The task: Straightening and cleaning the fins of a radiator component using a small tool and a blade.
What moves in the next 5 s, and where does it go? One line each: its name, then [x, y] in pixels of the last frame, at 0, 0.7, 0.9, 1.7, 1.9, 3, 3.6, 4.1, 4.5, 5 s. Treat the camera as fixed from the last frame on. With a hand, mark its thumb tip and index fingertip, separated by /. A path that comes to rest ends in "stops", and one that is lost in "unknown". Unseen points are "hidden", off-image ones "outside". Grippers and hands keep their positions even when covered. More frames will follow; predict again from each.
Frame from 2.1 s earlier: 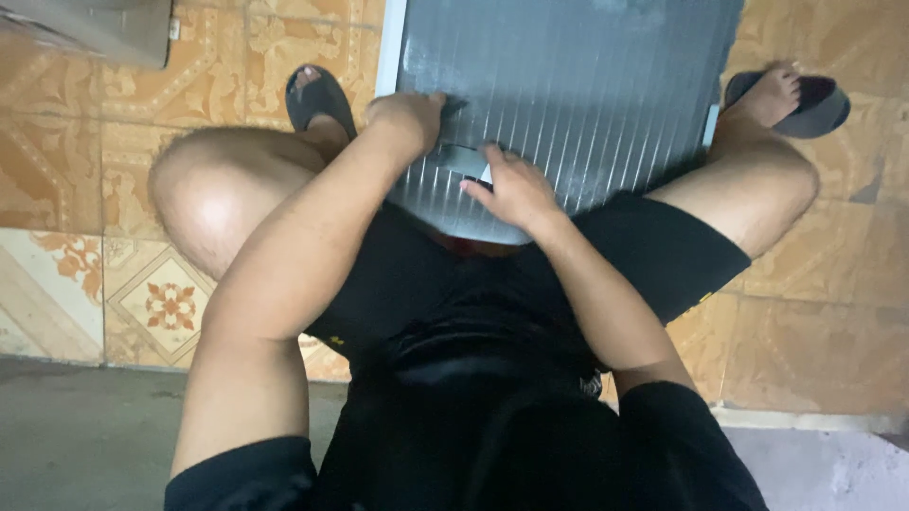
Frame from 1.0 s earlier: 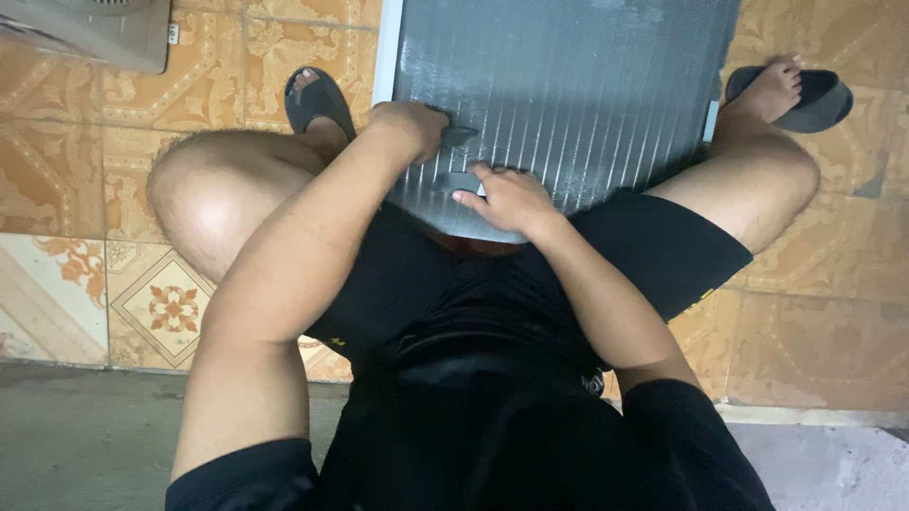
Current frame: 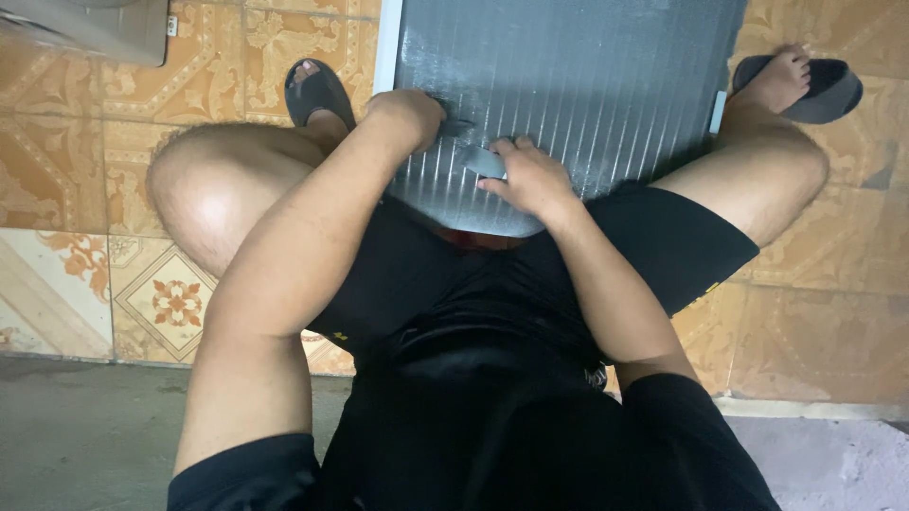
flat gray rectangular blade: [486, 163] [484, 161] [483, 159] [481, 160] [481, 159] [478, 158] [474, 158] [473, 159] [494, 189] [503, 172]
left hand: [412, 133]/[427, 128] [410, 139]/[435, 130] [415, 137]/[436, 136] [418, 132]/[445, 128] [419, 133]/[446, 127] [420, 132]/[443, 134] [418, 127]/[439, 132] [419, 128]/[442, 132] [416, 128]/[446, 117] [419, 128]/[445, 118]
right hand: [485, 186]/[497, 151] [485, 182]/[496, 145] [482, 182]/[493, 141] [476, 181]/[493, 144] [475, 180]/[495, 145] [470, 173]/[493, 151] [469, 177]/[491, 149] [469, 179]/[491, 155] [498, 210]/[505, 178] [507, 197]/[510, 157]

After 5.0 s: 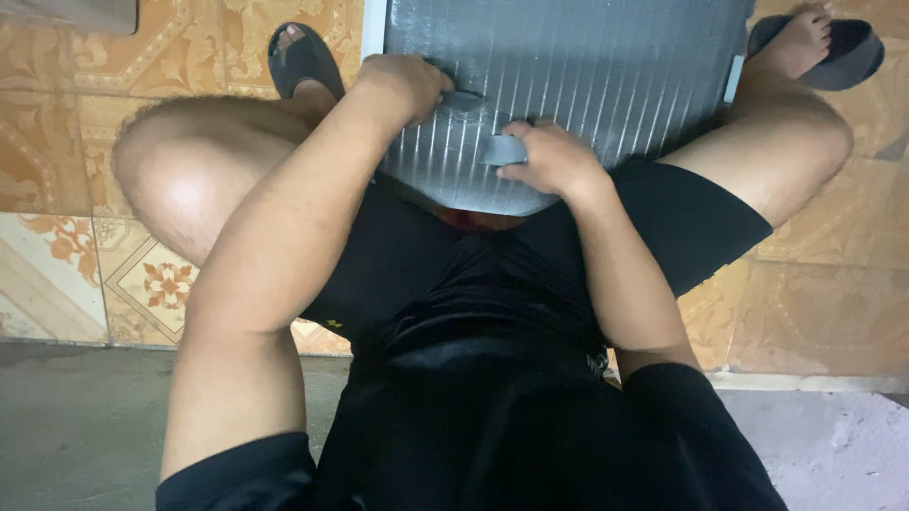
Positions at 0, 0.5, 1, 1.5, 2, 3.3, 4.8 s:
small dark slim-handled tool: [457, 101] [438, 104] [428, 82] [435, 87] stops
flat gray rectangular blade: [503, 149] [487, 141] [492, 102] [484, 98] [477, 107] [470, 125] [468, 121]
left hand: [414, 102]/[441, 91] [391, 117]/[404, 115] [394, 85]/[398, 77] [399, 100]/[402, 88] [412, 102]/[421, 88] [404, 94]/[413, 90] [403, 89]/[418, 90]
right hand: [507, 177]/[510, 133] [491, 163]/[496, 127] [496, 108]/[504, 118] [497, 110]/[504, 128] [484, 105]/[502, 116] [472, 144]/[490, 110] [463, 141]/[480, 107]

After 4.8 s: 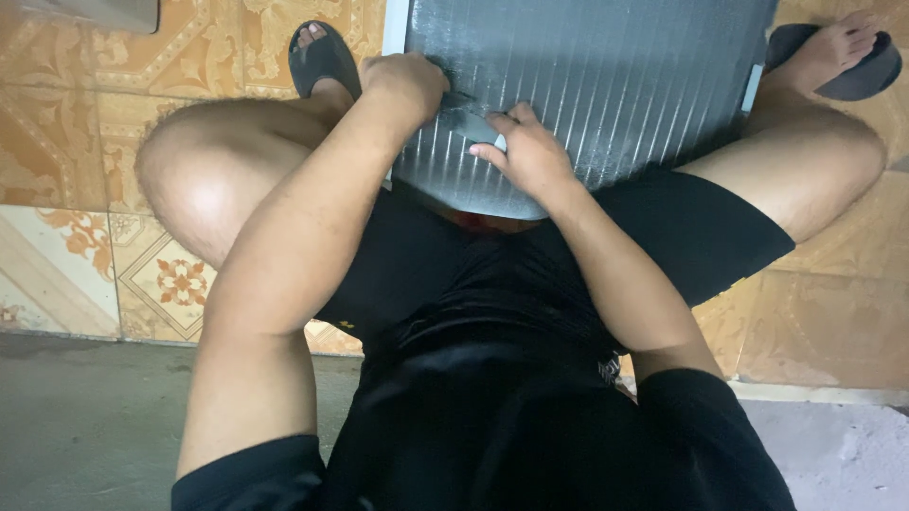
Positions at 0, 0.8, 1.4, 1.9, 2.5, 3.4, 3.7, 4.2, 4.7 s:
small dark slim-handled tool: [453, 97] [450, 101] [451, 101] [450, 101] [451, 99] [461, 106] [464, 112] [468, 116] [477, 117]
flat gray rectangular blade: [479, 129] [479, 132] [476, 131] [477, 127] [475, 130] [493, 151] [491, 147] [493, 151] [501, 151]
left hand: [415, 96]/[430, 97] [411, 95]/[435, 96] [411, 96]/[437, 92] [410, 98]/[435, 93] [408, 106]/[434, 95] [409, 116]/[450, 100] [418, 109]/[451, 106] [423, 111]/[452, 110] [427, 119]/[462, 112]
right hand: [474, 149]/[491, 115] [474, 150]/[493, 122] [466, 144]/[491, 128] [469, 139]/[492, 131] [469, 142]/[497, 121] [497, 176]/[518, 142] [494, 171]/[511, 131] [494, 176]/[508, 139] [507, 177]/[524, 144]

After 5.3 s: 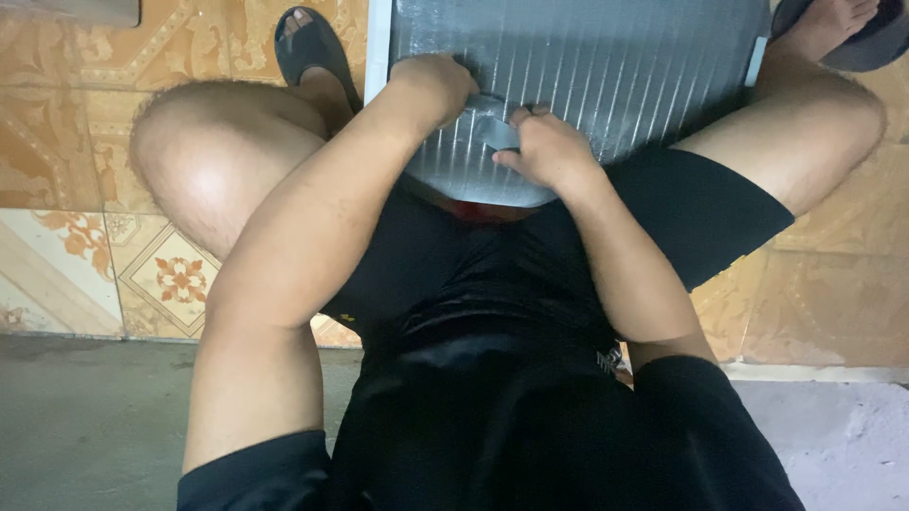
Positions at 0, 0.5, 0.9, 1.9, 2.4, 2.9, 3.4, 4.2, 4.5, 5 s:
small dark slim-handled tool: [481, 104] [481, 101] [481, 105] [480, 104] [480, 103] [479, 100] [471, 97] [466, 100] [462, 101] [448, 106]
flat gray rectangular blade: [497, 133] [496, 131] [498, 134] [499, 126] [494, 127] [491, 126] [495, 126] [497, 129] [497, 132] [515, 106]
left hand: [440, 98]/[460, 101] [426, 108]/[459, 100] [421, 115]/[458, 106] [426, 108]/[454, 105] [432, 106]/[455, 106] [432, 104]/[456, 103] [424, 94]/[446, 90] [426, 100]/[443, 93] [436, 83]/[447, 77] [124, 194]/[145, 191]
right hand: [503, 158]/[518, 126] [501, 156]/[517, 123] [501, 156]/[517, 128] [495, 142]/[517, 135] [491, 144]/[512, 133] [491, 144]/[509, 129] [488, 146]/[514, 133] [490, 148]/[518, 130] [496, 157]/[521, 124] [527, 137]/[539, 90]

